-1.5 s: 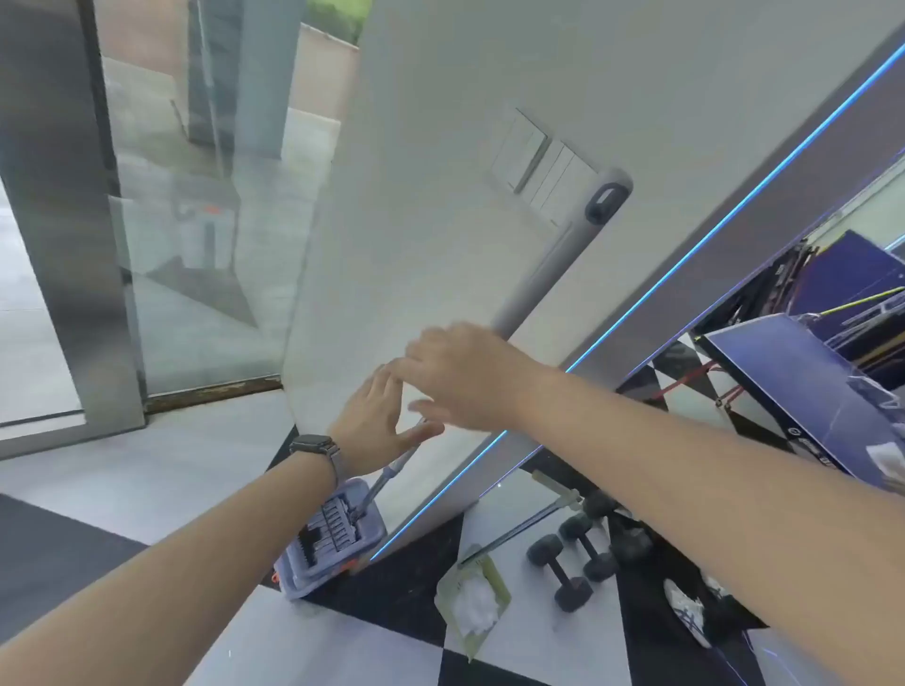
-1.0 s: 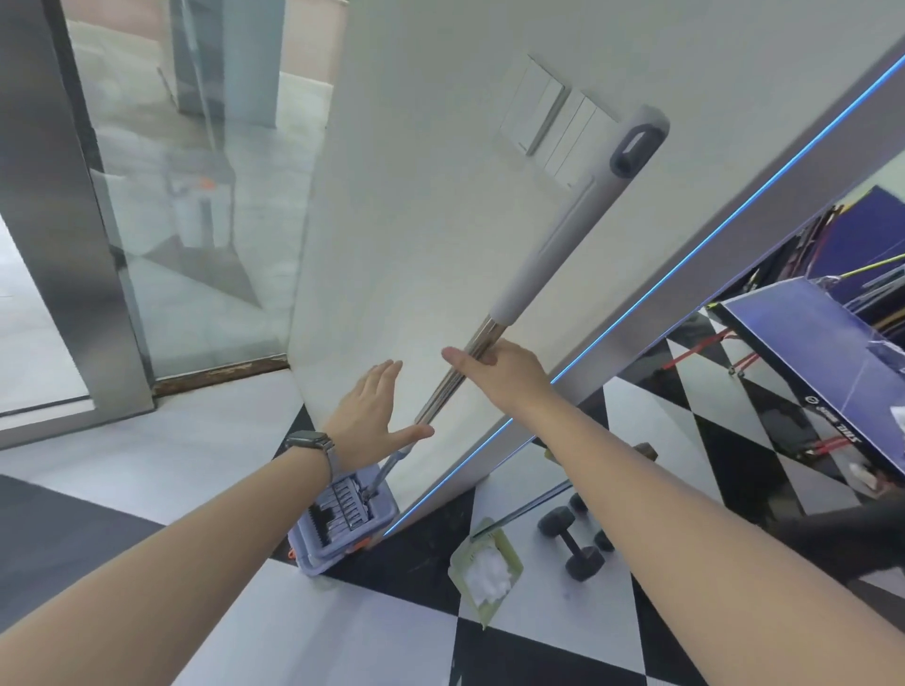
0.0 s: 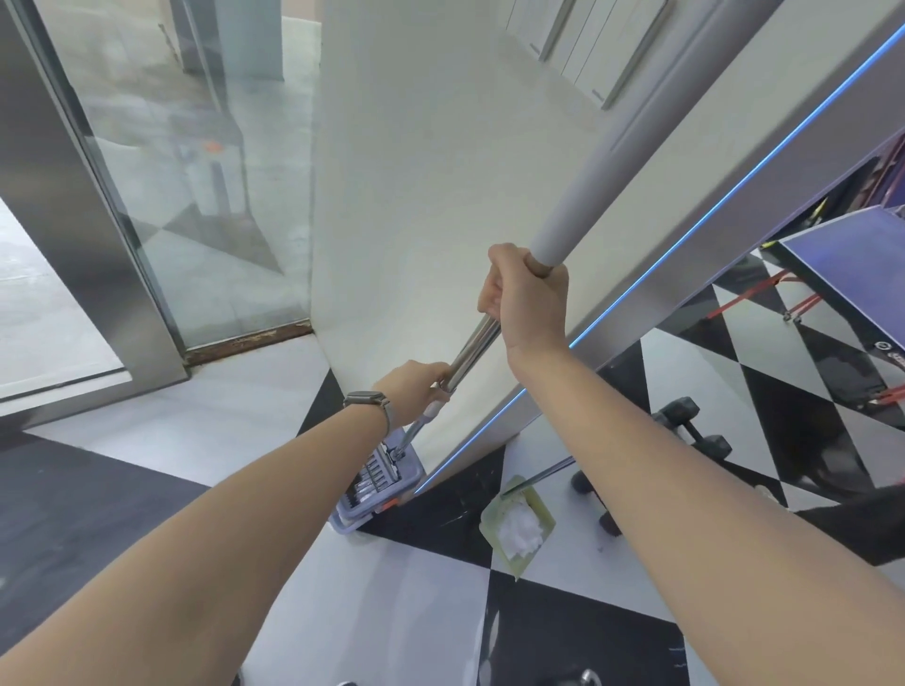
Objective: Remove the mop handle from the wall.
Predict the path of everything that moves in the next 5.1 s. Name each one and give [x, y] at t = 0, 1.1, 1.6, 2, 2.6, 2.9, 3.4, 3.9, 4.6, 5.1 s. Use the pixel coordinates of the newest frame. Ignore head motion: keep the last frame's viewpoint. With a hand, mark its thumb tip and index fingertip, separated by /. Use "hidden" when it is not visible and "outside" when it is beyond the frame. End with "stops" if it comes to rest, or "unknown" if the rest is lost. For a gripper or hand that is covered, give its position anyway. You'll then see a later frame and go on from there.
grey flat mop with metal pole: [464, 362] [478, 322] [499, 314] [512, 319] [557, 272] [601, 231] [647, 199] [802, 58] [71, 218] outside
left hand: [443, 393]/[442, 392] [442, 369]/[445, 371] [459, 367]/[458, 368] [468, 367]/[465, 365] [489, 338]/[487, 335] [517, 317]/[503, 321] [532, 308]/[531, 309] [576, 255]/[571, 246] [159, 346]/[163, 328] [24, 465]/[22, 459]
right hand: [494, 270]/[520, 295] [517, 189]/[527, 237] [552, 162]/[566, 217] [582, 149]/[614, 202] [688, 3]/[686, 89] outside outside unknown

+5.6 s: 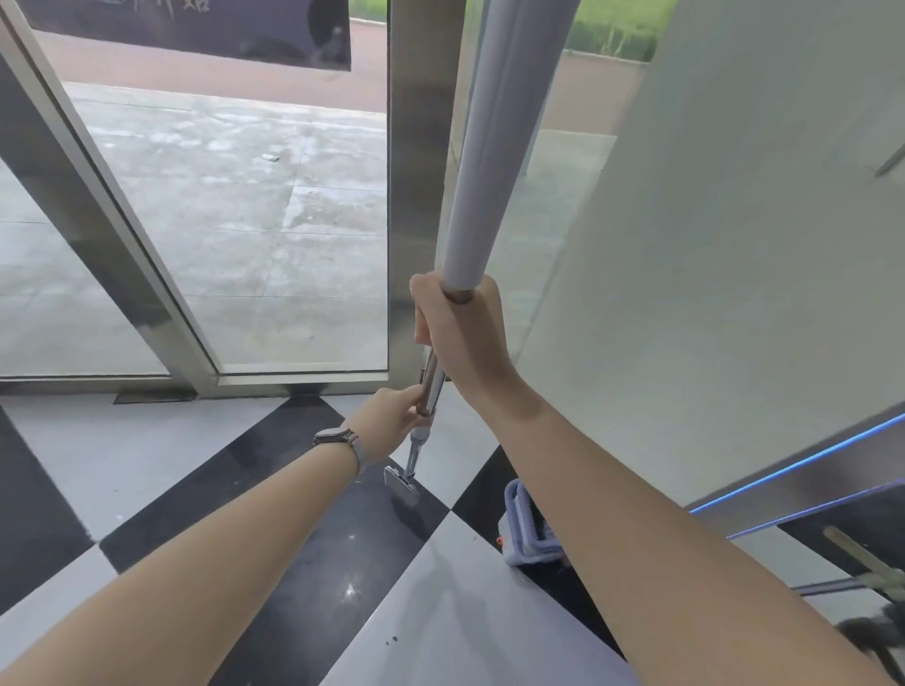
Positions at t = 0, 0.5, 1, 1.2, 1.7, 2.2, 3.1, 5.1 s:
grey flat mop with metal pole: [431, 385] [382, 428] [323, 447] [304, 449] [276, 429] [257, 413] [193, 416] [192, 440]
left hand: [417, 417]/[417, 419] [381, 452]/[388, 451] [332, 459]/[333, 467] [318, 461]/[312, 471] [303, 438]/[305, 446] [315, 439]/[293, 455] [260, 434]/[233, 445] [248, 461]/[234, 457]
right hand: [421, 302]/[441, 338] [354, 357]/[381, 383] [282, 377]/[307, 401] [260, 377]/[282, 402] [225, 355]/[251, 390] [173, 324]/[207, 343] [88, 317]/[150, 345] [126, 383]/[170, 404]

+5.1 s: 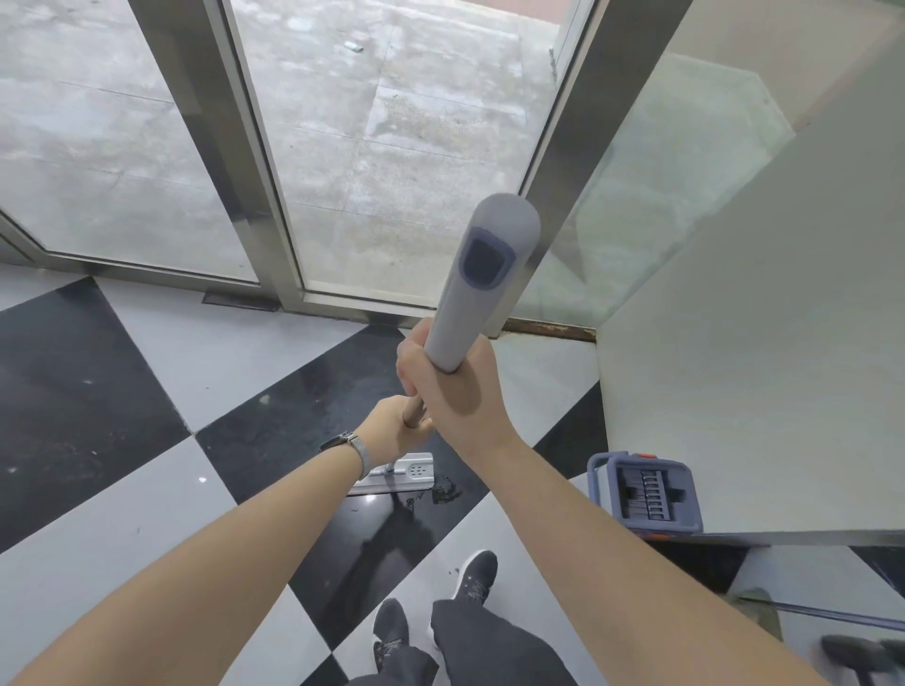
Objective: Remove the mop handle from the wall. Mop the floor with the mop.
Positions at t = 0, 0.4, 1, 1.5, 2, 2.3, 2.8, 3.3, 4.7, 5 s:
grey flat mop with metal pole: [414, 410] [457, 403] [511, 394] [495, 402] [472, 404] [470, 399] [482, 408] [492, 423] [473, 528] [484, 545]

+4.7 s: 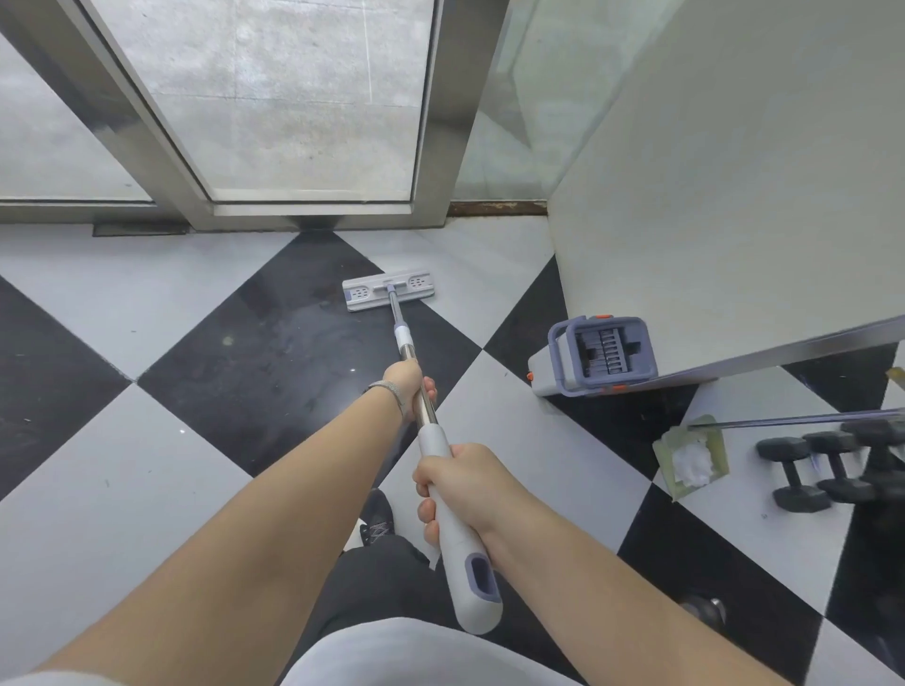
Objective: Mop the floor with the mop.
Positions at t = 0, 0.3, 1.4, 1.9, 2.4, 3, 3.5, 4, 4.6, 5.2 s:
grey flat mop with metal pole: [423, 403] [437, 417] [547, 555] [580, 595] [563, 547] [536, 404] [516, 337] [525, 362] [559, 507] [559, 614]
left hand: [415, 375]/[427, 373] [424, 389]/[437, 386] [512, 496]/[523, 495] [534, 511]/[543, 521] [526, 492]/[537, 489] [504, 375]/[516, 375] [495, 317]/[505, 319] [498, 341]/[509, 342] [520, 460]/[529, 455] [529, 526]/[528, 531]
right hand: [420, 484]/[419, 479] [434, 505]/[431, 500] outside/[584, 680] outside outside/[599, 677] [566, 480]/[562, 467] [532, 385]/[531, 379] [547, 419]/[550, 407] [599, 622]/[595, 609] outside

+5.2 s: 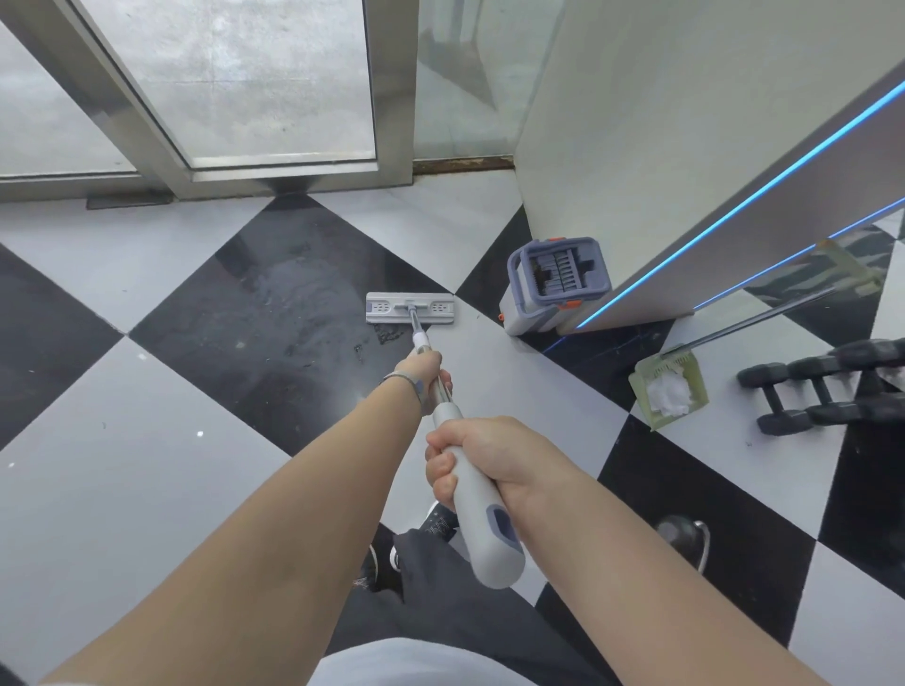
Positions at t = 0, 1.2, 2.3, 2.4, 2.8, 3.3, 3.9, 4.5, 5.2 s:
grey flat mop with metal pole: [438, 389] [237, 529] [275, 393] [268, 364] [223, 255] [193, 183] [223, 177] [277, 264] [293, 371]
left hand: [439, 358]/[439, 365] [286, 463]/[285, 477] [301, 369]/[302, 368] [296, 346]/[297, 346] [258, 256]/[262, 256] [233, 194]/[237, 195] [256, 186]/[259, 186] [304, 262]/[312, 265] [319, 351]/[321, 356]
right hand: [428, 450]/[432, 440] outside/[122, 677] [219, 473]/[216, 460] [213, 433]/[209, 420] [156, 280]/[157, 271] [123, 185]/[123, 173] [165, 177]/[164, 167] [219, 282]/[219, 275] [238, 439]/[236, 418]

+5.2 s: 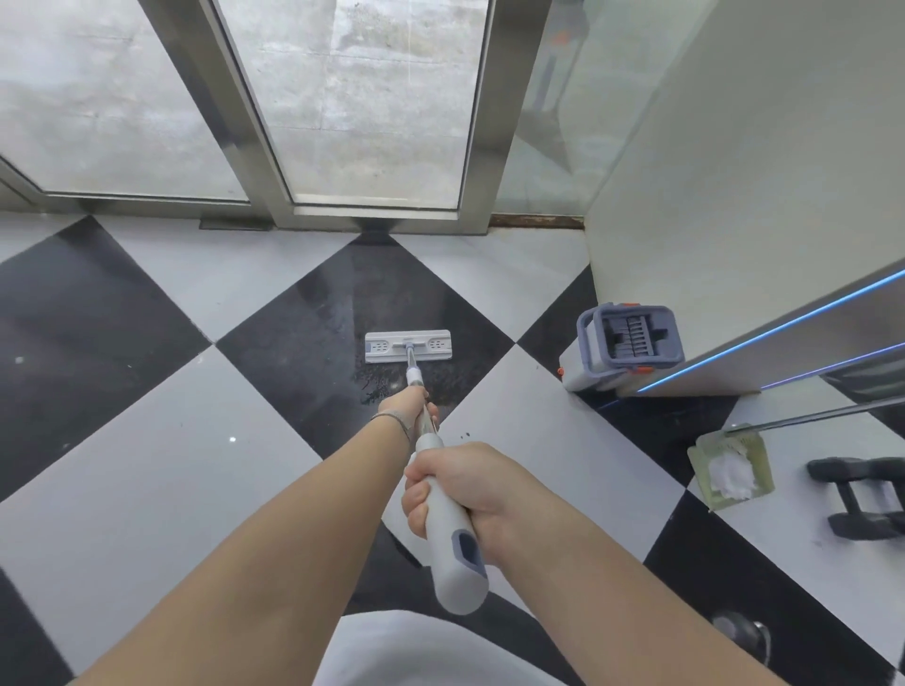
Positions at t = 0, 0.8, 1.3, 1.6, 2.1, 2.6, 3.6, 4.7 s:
grey flat mop with metal pole: [424, 417] [249, 423] [247, 413] [275, 450] [290, 463] [274, 353] [265, 239] [273, 376]
right hand: [412, 484]/[410, 464] [228, 481]/[230, 458] [156, 481]/[161, 456] [192, 526]/[193, 526] [229, 550]/[226, 548] [216, 387]/[218, 383] [212, 245]/[214, 241] [214, 423]/[215, 417]

